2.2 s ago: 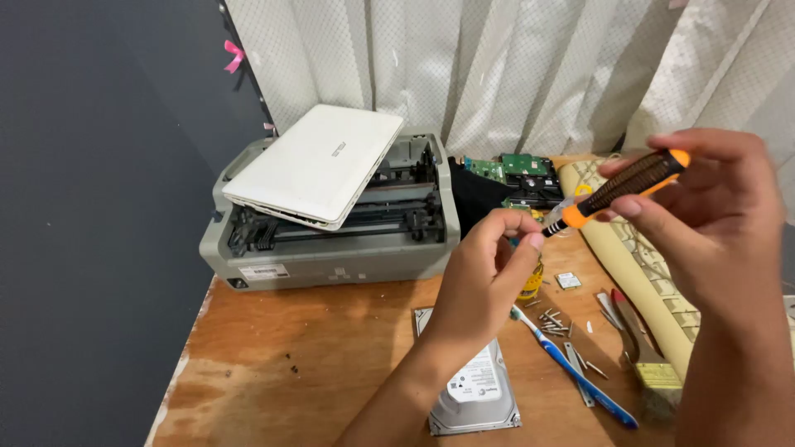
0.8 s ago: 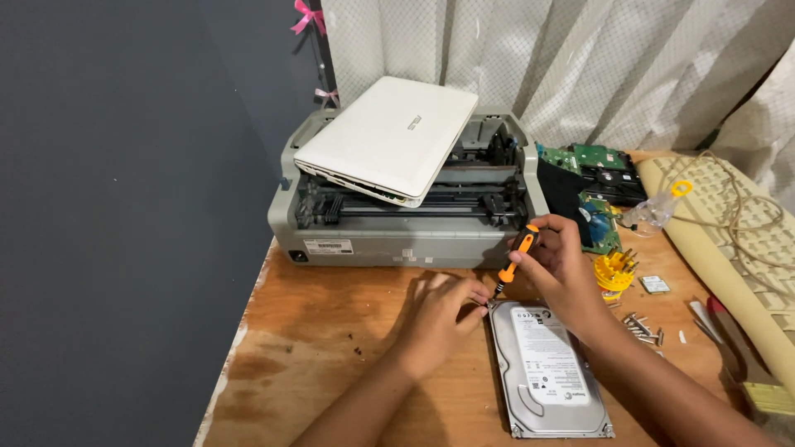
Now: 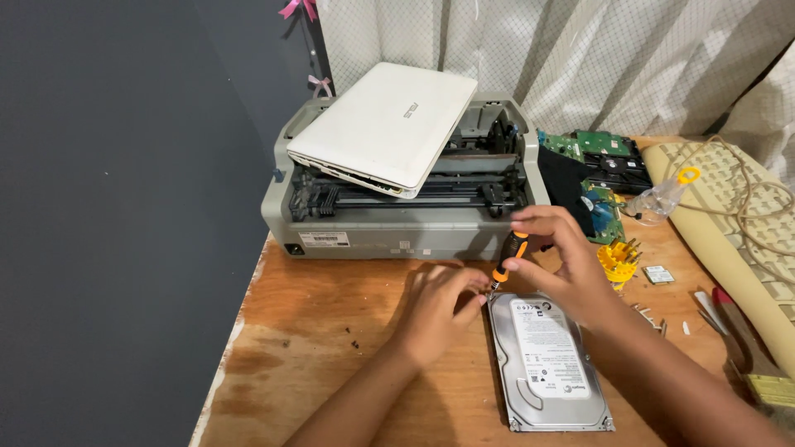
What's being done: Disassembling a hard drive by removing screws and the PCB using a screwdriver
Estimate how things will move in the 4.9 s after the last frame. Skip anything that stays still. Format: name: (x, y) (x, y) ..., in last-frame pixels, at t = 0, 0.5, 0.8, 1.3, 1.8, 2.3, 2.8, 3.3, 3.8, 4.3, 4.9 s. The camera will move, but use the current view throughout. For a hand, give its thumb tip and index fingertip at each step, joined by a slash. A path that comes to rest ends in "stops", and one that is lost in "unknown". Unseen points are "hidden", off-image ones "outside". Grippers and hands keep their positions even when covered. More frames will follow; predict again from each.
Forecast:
orange and black screwdriver: (509, 257) (504, 257) (503, 257) (511, 257) (502, 255) (489, 261) (498, 254) (508, 250) (507, 253) (504, 257) (541, 244)
left hand: (482, 299)/(486, 279) (502, 283)/(496, 261) (504, 283)/(494, 263) (523, 283)/(503, 247) (512, 279)/(513, 263) (515, 287)/(497, 282) (502, 279)/(507, 265) (501, 276)/(502, 253) (503, 281)/(496, 276) (505, 286)/(496, 271) (490, 288)/(494, 284)
right hand: (505, 263)/(515, 226) (508, 260)/(503, 232) (510, 257)/(504, 232) (517, 260)/(500, 226) (513, 252)/(492, 238) (503, 254)/(497, 230) (516, 259)/(490, 238) (502, 254)/(503, 232) (501, 280)/(488, 234) (499, 283)/(485, 246) (549, 254)/(530, 239)

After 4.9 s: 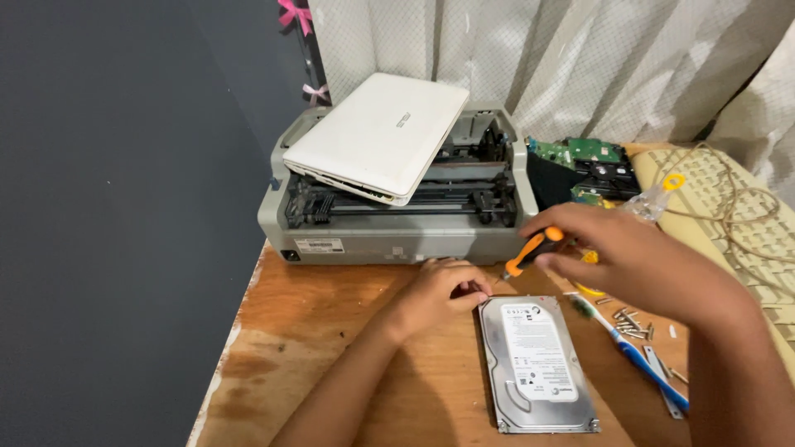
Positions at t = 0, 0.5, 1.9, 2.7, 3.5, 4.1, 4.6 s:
orange and black screwdriver: (532, 252) (665, 211) (616, 313) (605, 336) (609, 339) (612, 332) (617, 339)
left hand: (485, 296)/(488, 292) (491, 280)/(487, 282) (558, 342)/(563, 314) (580, 361)/(581, 332) (609, 367)/(599, 331) (596, 355)/(598, 320) (609, 371)/(603, 330)
right hand: (540, 262)/(521, 248) (682, 231)/(663, 192) (621, 314)/(641, 283) (615, 355)/(623, 318) (616, 344)/(611, 323) (620, 338)/(616, 307) (621, 346)/(620, 310)

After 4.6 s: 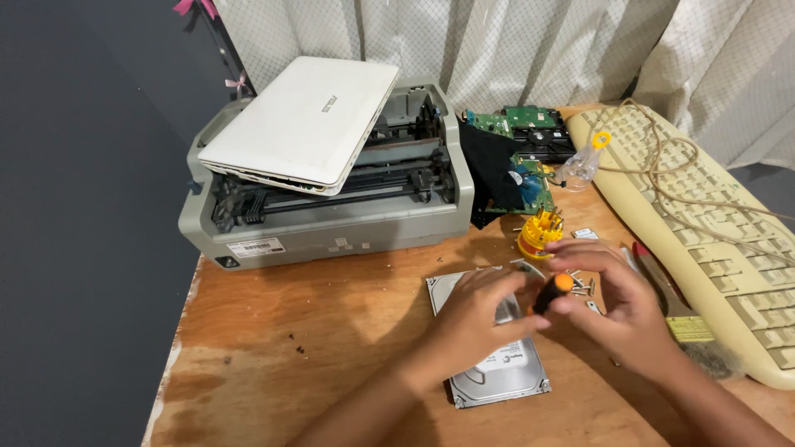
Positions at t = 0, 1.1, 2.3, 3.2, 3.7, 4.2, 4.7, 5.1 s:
orange and black screwdriver: (553, 294) (544, 284) (546, 281) (618, 231) (617, 230) (558, 249) (466, 279) (463, 282)
left hand: (548, 326)/(541, 288) (543, 323)/(533, 290) (528, 319)/(523, 286) (509, 258)/(494, 254) (462, 231)/(461, 250) (438, 291)/(441, 279) (446, 315)/(444, 292) (446, 313)/(446, 290)
right hand: (556, 301)/(553, 266) (549, 294)/(551, 255) (546, 298)/(550, 247) (617, 246)/(655, 192) (614, 244)/(650, 191) (559, 262)/(589, 216) (466, 283)/(476, 240) (463, 294)/(476, 246)

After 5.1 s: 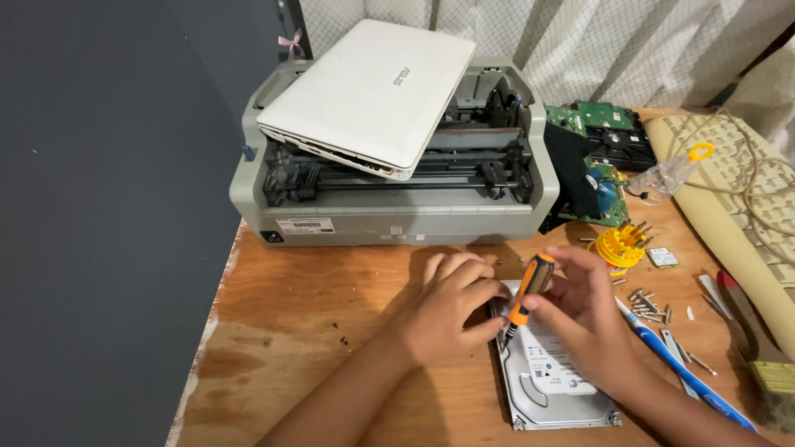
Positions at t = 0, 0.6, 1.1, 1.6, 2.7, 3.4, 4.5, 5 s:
orange and black screwdriver: (528, 293) (537, 331) (534, 333) (529, 316) (526, 318) (527, 311) (527, 316) (533, 311)
left hand: (504, 323)/(505, 298) (523, 353)/(528, 334) (532, 366)/(535, 323) (530, 358)/(520, 323) (512, 334)/(525, 290) (527, 345)/(515, 315) (518, 354)/(513, 291) (517, 346)/(507, 288)
right hand: (527, 306)/(548, 256) (529, 354)/(561, 318) (532, 355)/(533, 316) (537, 329)/(541, 296) (540, 325)/(537, 291) (519, 331)/(524, 282) (513, 339)/(519, 275) (519, 338)/(528, 269)

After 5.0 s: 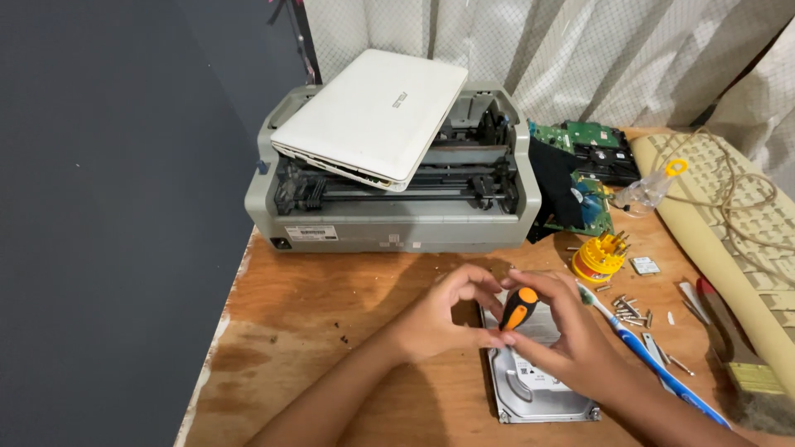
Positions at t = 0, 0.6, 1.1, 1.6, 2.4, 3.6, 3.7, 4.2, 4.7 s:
orange and black screwdriver: (517, 312) (547, 281) (534, 283) (541, 275) (723, 319) (744, 322) (744, 322) (747, 320) (707, 309)
silver hard drive: (535, 354) (535, 354) (535, 354) (535, 354) (535, 354) (518, 356) (513, 351) (513, 330) (514, 331)
left hand: (501, 344)/(495, 291) (491, 347)/(484, 337) (488, 355)/(480, 351) (494, 331)/(482, 335) (487, 256)/(489, 256) (460, 387)/(544, 307) (472, 389)/(514, 305) (496, 370)/(489, 301) (518, 382)/(517, 281)
right hand: (504, 337)/(512, 273) (545, 284)/(554, 253) (536, 279)/(538, 255) (542, 272)/(545, 251) (726, 315)/(744, 292) (739, 321)/(772, 297) (737, 321)/(769, 298) (740, 319)/(775, 297) (689, 313)/(710, 286)

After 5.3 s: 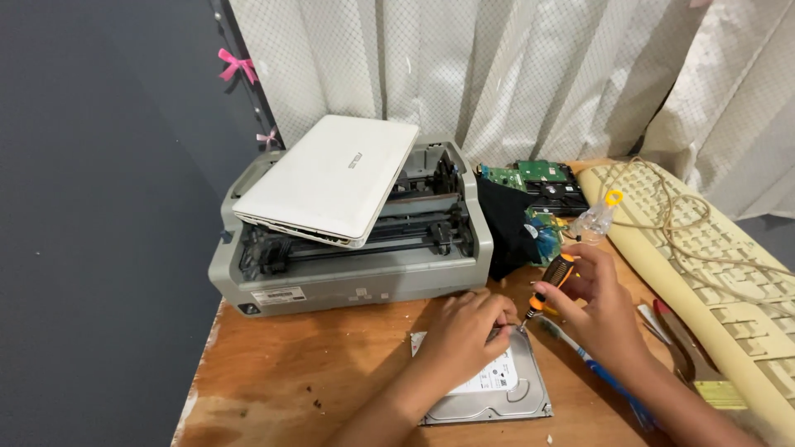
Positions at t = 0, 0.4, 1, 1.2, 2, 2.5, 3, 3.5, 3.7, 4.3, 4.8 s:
orange and black screwdriver: (548, 286) (543, 287) (527, 294) (531, 294) (539, 282) (537, 284) (539, 288) (534, 281) (533, 285) (515, 290) (522, 287)
left hand: (507, 331)/(512, 321) (508, 331)/(512, 320) (506, 332)/(504, 321) (507, 333)/(509, 317) (534, 306)/(540, 285) (536, 306)/(538, 286) (537, 311)/(541, 286) (535, 308)/(531, 300) (541, 311)/(531, 302) (537, 313)/(539, 307) (538, 312)/(533, 300)
right hand: (540, 292)/(566, 255) (535, 300)/(560, 258) (533, 299)/(520, 271) (527, 296)/(529, 277) (536, 279)/(545, 272) (531, 277)/(556, 278) (537, 278)/(546, 275) (534, 292)/(534, 251) (546, 295)/(519, 272) (527, 288)/(532, 247) (534, 293)/(520, 278)

